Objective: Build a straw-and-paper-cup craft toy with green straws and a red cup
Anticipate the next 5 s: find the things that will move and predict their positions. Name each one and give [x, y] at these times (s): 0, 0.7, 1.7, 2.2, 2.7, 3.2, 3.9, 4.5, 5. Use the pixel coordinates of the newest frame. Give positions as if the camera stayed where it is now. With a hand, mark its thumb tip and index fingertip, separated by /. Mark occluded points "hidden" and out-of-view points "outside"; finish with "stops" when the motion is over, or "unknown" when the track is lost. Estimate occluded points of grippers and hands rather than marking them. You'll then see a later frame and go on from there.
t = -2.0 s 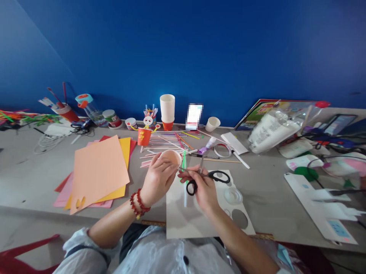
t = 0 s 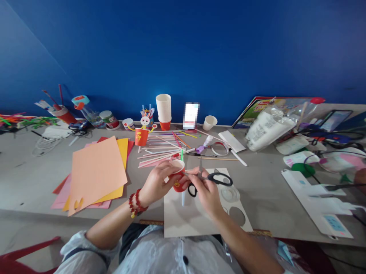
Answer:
red paper cup with yellow lettering: [178, 176] [178, 173] [180, 158] [180, 159] [179, 158] [187, 162] [170, 197] [175, 168] [176, 190]
black-handled scissors: [204, 177] [203, 177] [203, 180] [201, 186] [199, 179] [203, 178] [195, 193] [200, 173] [205, 179]
left hand: [179, 174]/[184, 171] [179, 178]/[186, 174] [175, 175]/[178, 176] [172, 174]/[174, 170] [175, 176]/[174, 174] [179, 175]/[180, 167] [179, 176]/[181, 183] [178, 177]/[186, 170] [180, 181]/[183, 172]
right hand: [191, 173]/[188, 174] [191, 174]/[188, 179] [190, 174]/[185, 175] [184, 181]/[179, 180] [188, 172]/[186, 175] [190, 173]/[186, 173] [187, 187]/[181, 192] [187, 171]/[187, 175] [188, 178]/[184, 182]

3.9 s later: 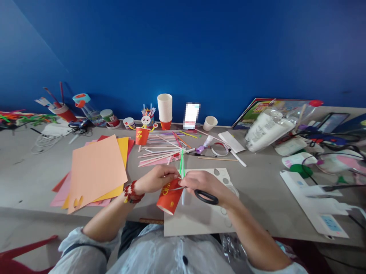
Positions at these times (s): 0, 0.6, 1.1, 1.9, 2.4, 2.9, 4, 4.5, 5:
red paper cup with yellow lettering: [170, 196] [176, 167] [177, 189] [176, 164] [178, 165] [176, 158] [175, 157] [169, 173] [172, 183]
black-handled scissors: [196, 193] [201, 173] [206, 178] [205, 175] [205, 188] [202, 179] [204, 174] [211, 178] [203, 180]
left hand: [180, 175]/[181, 182] [179, 177]/[187, 169] [180, 180]/[184, 172] [179, 178]/[187, 170] [181, 177]/[181, 175] [177, 176]/[179, 176] [177, 174]/[180, 173] [160, 150]/[172, 156] [180, 175]/[179, 171]
right hand: [187, 186]/[182, 191] [188, 170]/[188, 174] [189, 177]/[185, 181] [193, 170]/[192, 174] [190, 179]/[185, 180] [187, 173]/[185, 177] [191, 169]/[190, 171] [192, 176]/[189, 179] [189, 176]/[187, 182]

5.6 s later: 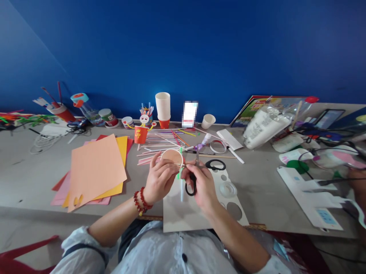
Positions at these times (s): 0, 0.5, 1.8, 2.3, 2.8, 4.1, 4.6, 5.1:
red paper cup with yellow lettering: [172, 160] [179, 166] [169, 175] [171, 179] [176, 170] [179, 154] [182, 149] [176, 146]
black-handled scissors: [198, 169] [223, 171] [220, 176] [213, 179] [216, 180] [203, 186] [193, 186] [198, 170]
left hand: [175, 172]/[182, 172] [166, 164]/[167, 164] [166, 162]/[179, 160] [170, 172]/[177, 157] [181, 181]/[180, 171] [173, 165]/[176, 164] [173, 163]/[172, 163] [173, 165]/[171, 166]
right hand: [189, 163]/[188, 167] [207, 163]/[207, 165] [200, 170]/[197, 169] [194, 175]/[188, 170] [194, 173]/[184, 166] [187, 171]/[183, 172] [183, 171]/[177, 171] [183, 164]/[183, 171]

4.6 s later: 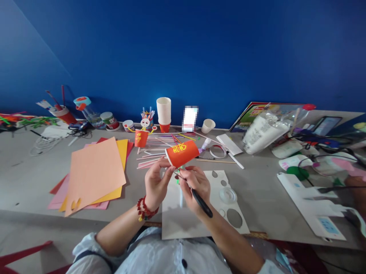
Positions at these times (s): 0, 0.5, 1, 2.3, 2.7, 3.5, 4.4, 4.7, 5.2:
red paper cup with yellow lettering: [182, 154] [176, 151] [179, 153] [176, 151] [179, 152] [167, 153] [182, 168] [180, 178] [156, 164]
black-handled scissors: [193, 193] [198, 176] [198, 177] [195, 173] [209, 185] [223, 170] [243, 184] stops
left hand: [173, 168]/[172, 168] [173, 170]/[171, 171] [170, 166]/[169, 167] [173, 168]/[171, 170] [169, 161]/[168, 164] [157, 159]/[157, 160] [178, 178]/[182, 178] [186, 196]/[176, 166] [165, 174]/[154, 151]
right hand: [183, 177]/[177, 176] [183, 169]/[182, 176] [182, 172]/[179, 175] [182, 167]/[181, 172] [189, 174]/[187, 178] [210, 167]/[205, 161] [199, 188]/[205, 158] [184, 186]/[187, 165] [197, 171]/[194, 163]

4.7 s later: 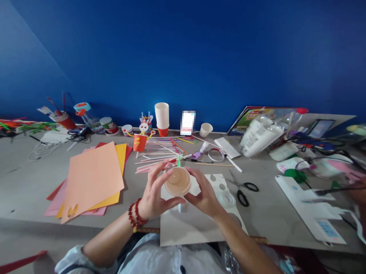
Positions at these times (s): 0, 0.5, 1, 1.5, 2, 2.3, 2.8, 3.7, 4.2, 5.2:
red paper cup with yellow lettering: [177, 182] [154, 168] [164, 181] [168, 185] [173, 195] [176, 192] [177, 186] stops
bundle of green and white straws: [179, 178] [179, 178] [179, 179] [187, 168] [188, 164] [197, 161] [251, 163] [199, 170] [197, 171] [197, 180]
left hand: [184, 200]/[173, 169] [163, 177]/[152, 155] [172, 194]/[164, 168] [173, 202]/[174, 172] [169, 215]/[184, 180] [178, 223]/[184, 180] [182, 205]/[177, 172] [181, 202]/[175, 169] [182, 202]/[177, 169] [182, 198]/[178, 170]
right hand: [182, 189]/[184, 169] [195, 174]/[192, 166] [175, 172]/[184, 173] [187, 165]/[191, 169] [185, 172]/[188, 168] [190, 169]/[188, 167] [228, 169]/[229, 166] [191, 176]/[189, 176] [188, 178]/[186, 176] [180, 184]/[179, 184]

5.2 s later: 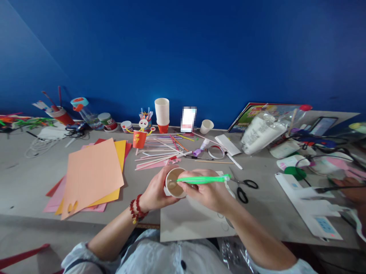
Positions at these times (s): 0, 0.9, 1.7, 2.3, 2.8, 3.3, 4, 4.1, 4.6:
red paper cup with yellow lettering: [177, 183] [177, 183] [161, 169] [163, 167] [165, 163] [160, 166] [168, 180] [166, 176] [171, 184]
black-handled scissors: [240, 184] [240, 184] [240, 184] [237, 182] [214, 194] [183, 199] [187, 189] [186, 185] [196, 190]
bundle of green and white straws: hidden hidden [196, 165] [186, 166] stops
left hand: [182, 196]/[178, 168] [182, 197]/[179, 169] [154, 162]/[161, 158] [155, 158]/[167, 157] [155, 154]/[170, 154] [149, 157]/[169, 159] [156, 176]/[168, 164] [154, 173]/[167, 163] [160, 180]/[173, 168]
right hand: [181, 182]/[180, 182] [182, 178]/[183, 182] [188, 172]/[194, 181] [242, 185]/[236, 181] [217, 184]/[211, 181] [184, 194]/[185, 191] [187, 182]/[181, 175] [201, 194]/[183, 174] [189, 183]/[188, 177]

